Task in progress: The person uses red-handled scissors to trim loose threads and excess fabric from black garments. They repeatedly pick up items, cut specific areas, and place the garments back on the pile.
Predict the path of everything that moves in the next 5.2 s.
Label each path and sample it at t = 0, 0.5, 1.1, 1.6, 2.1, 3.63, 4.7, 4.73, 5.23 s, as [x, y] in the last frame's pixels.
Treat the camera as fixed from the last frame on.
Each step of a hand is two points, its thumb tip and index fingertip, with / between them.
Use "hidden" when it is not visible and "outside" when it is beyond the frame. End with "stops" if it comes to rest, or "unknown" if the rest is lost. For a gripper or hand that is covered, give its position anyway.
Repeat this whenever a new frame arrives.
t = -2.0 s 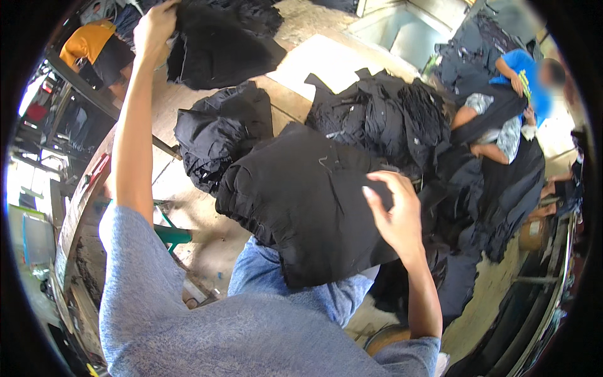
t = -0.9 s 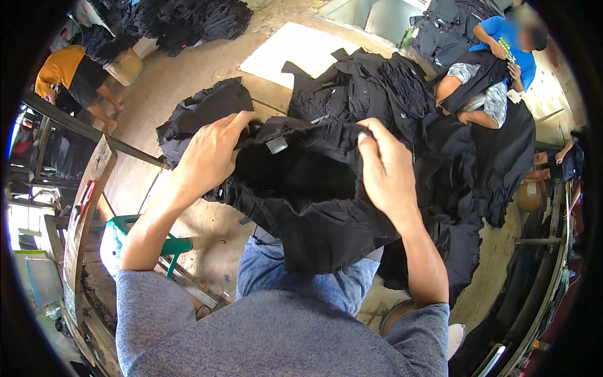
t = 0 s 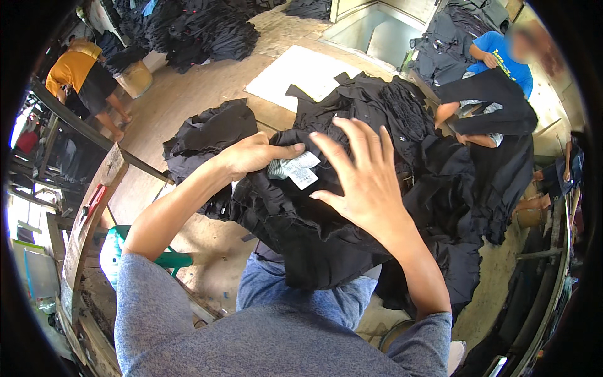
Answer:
black trousers: [311, 198] [319, 203] [274, 75] [190, 94] [241, 117] [241, 117] hidden hidden hidden
black trousers: hidden hidden [322, 210] [322, 210] [322, 210] [347, 169] [216, 138] stops
black trousers with white logo: hidden hidden hidden hidden hidden hidden [317, 206] [317, 206] [340, 127]
left hand: [302, 154]/[301, 156] [311, 158]/[297, 166] [228, 14]/[213, 17] [155, 95]/[154, 77] [256, 180]/[286, 145] [322, 122]/[311, 122] [212, 149]/[222, 116] [227, 167]/[241, 131] [251, 124]/[248, 123]
right hand: [321, 187]/[320, 140] [319, 165]/[328, 138] [385, 175]/[390, 156] [306, 217]/[320, 185] [288, 253]/[295, 226] [395, 139]/[395, 139] [286, 258]/[291, 226] [288, 257]/[292, 228] [374, 108]/[380, 120]

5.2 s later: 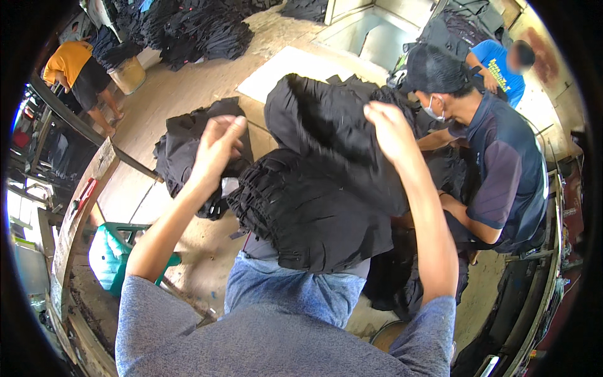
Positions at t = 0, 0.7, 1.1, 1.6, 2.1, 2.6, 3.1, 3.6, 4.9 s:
black trousers with white logo: [330, 127] [347, 39] [316, 176] [315, 182] [314, 181] [275, 105] [168, 68] hidden hidden
black trousers with white logo: [311, 215] [311, 215] [311, 215] [311, 215] [311, 215] [311, 215] [311, 215] [311, 215] [352, 193]
left hand: [242, 122]/[239, 121] [304, 32]/[304, 29] [279, 140]/[281, 133] [285, 139]/[291, 143] [284, 150]/[298, 144] [251, 71]/[248, 62] [126, 30]/[132, 19] [228, 171]/[240, 142] [323, 151]/[307, 155]
right hand: [364, 109]/[370, 121] [369, 65]/[367, 71] [306, 257]/[310, 251] [286, 172]/[282, 169] [281, 168]/[285, 159] [346, 163]/[356, 142] [305, 215]/[310, 195] [291, 225]/[295, 209] [381, 159]/[383, 155]

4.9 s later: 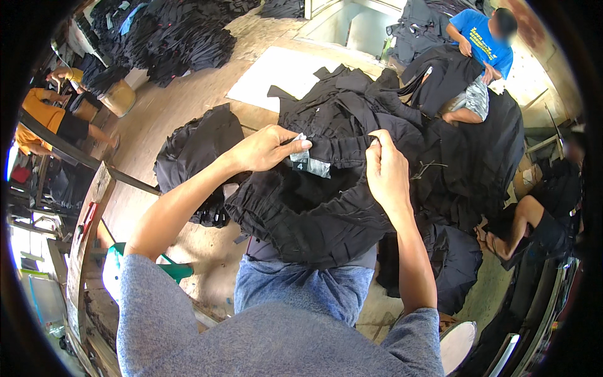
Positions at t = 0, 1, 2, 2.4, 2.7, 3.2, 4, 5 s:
black trousers with white logo: [325, 184] [177, 99] [214, 81] [202, 54] [147, 59] hidden hidden hidden
black trousers with white logo: hidden [304, 204] [304, 204] [304, 204] [304, 204] [304, 204] [304, 204] [324, 179]
left hand: [308, 145]/[294, 151] [84, 49]/[82, 56] [173, 58]/[174, 55] [138, 44]/[141, 43] [89, 44]/[93, 40] [196, 243]/[193, 235] [249, 212]/[259, 188] [254, 164]/[262, 140]
right hand: [369, 145]/[371, 140] outside/[246, 341] [293, 42]/[295, 19] [223, 0]/outside [181, 0]/outside [241, 195]/[244, 164] [273, 221]/[283, 188] [346, 112]/[339, 119]

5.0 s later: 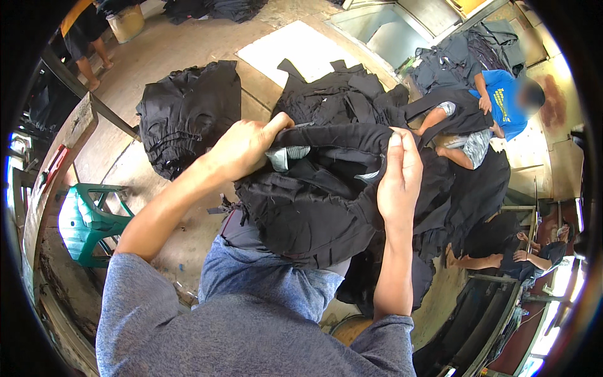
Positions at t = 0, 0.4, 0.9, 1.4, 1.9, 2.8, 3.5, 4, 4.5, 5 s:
black trousers with white logo: [325, 179] [315, 174] [374, 134] outside [187, 109] stops
black trousers with white logo: hidden hidden [303, 201] [303, 201] [303, 201] [303, 201] [336, 194] [340, 177] [339, 170] [338, 167]
left hand: [265, 146]/[286, 124] [299, 127]/[280, 135] [301, 104]/[313, 98] unknown
right hand: [393, 136]/[379, 137] [393, 141]/[384, 142] [432, 113]/[426, 103] outside [244, 116]/[253, 89] [286, 204]/[293, 175] [406, 166]/[395, 154] [400, 144]/[391, 129] [402, 133]/[390, 118] [390, 156]/[392, 142]

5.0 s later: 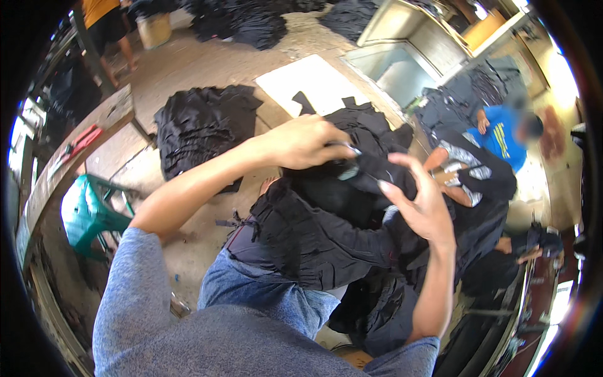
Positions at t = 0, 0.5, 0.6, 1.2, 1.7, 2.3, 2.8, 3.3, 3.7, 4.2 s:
black trousers with white logo: [344, 193] [387, 91] [375, 57] [204, 90] [211, 126] stops
black trousers: hidden [313, 222] [313, 222] [313, 222] [313, 222] [324, 227] [333, 218] [341, 230] [352, 227] [380, 84]
left hand: [351, 154]/[344, 145] [326, 250]/[330, 227] [326, 249]/[331, 227] [322, 248]/[325, 226] [276, 218]/[296, 192] [304, 221]/[314, 195] [323, 190]/[331, 172] [342, 196]/[329, 194] [338, 202]/[337, 172] [311, 235]/[314, 214]
right hand: [391, 183]/[393, 171] [411, 35]/[414, 31] outside [208, 52]/[210, 45] [290, 237]/[319, 203] [343, 225]/[343, 223] [401, 189]/[396, 190] [398, 203]/[394, 205] [389, 208]/[392, 199] [392, 16]/[398, 13]

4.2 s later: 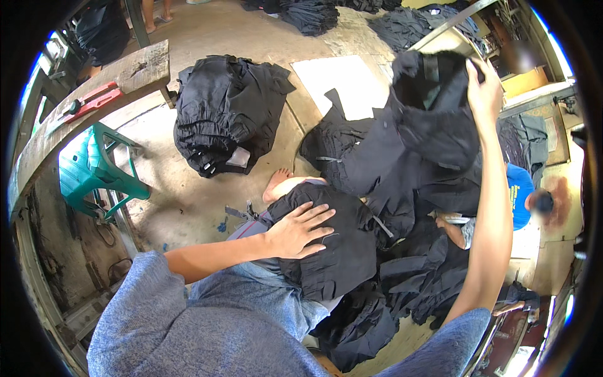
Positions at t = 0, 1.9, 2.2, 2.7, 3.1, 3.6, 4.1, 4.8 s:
black trousers: [429, 118] [239, 102] stops
black trousers with white logo: [330, 240] [347, 240] [361, 228] [360, 236] [420, 155] [331, 43] hidden hidden
left hand: [323, 250]/[331, 230] [333, 206]/[352, 191] [360, 201]/[359, 183] [372, 212]/[374, 196] [318, 245]/[326, 216] [291, 244]/[318, 218] [268, 225]/[306, 205] [292, 219]/[322, 202]
right hand: [468, 62]/[473, 59] [415, 223]/[410, 223] [427, 208]/[424, 207] [400, 229]/[404, 221] [467, 119]/[470, 119] outside [287, 232]/[319, 200] [340, 250]/[351, 237]

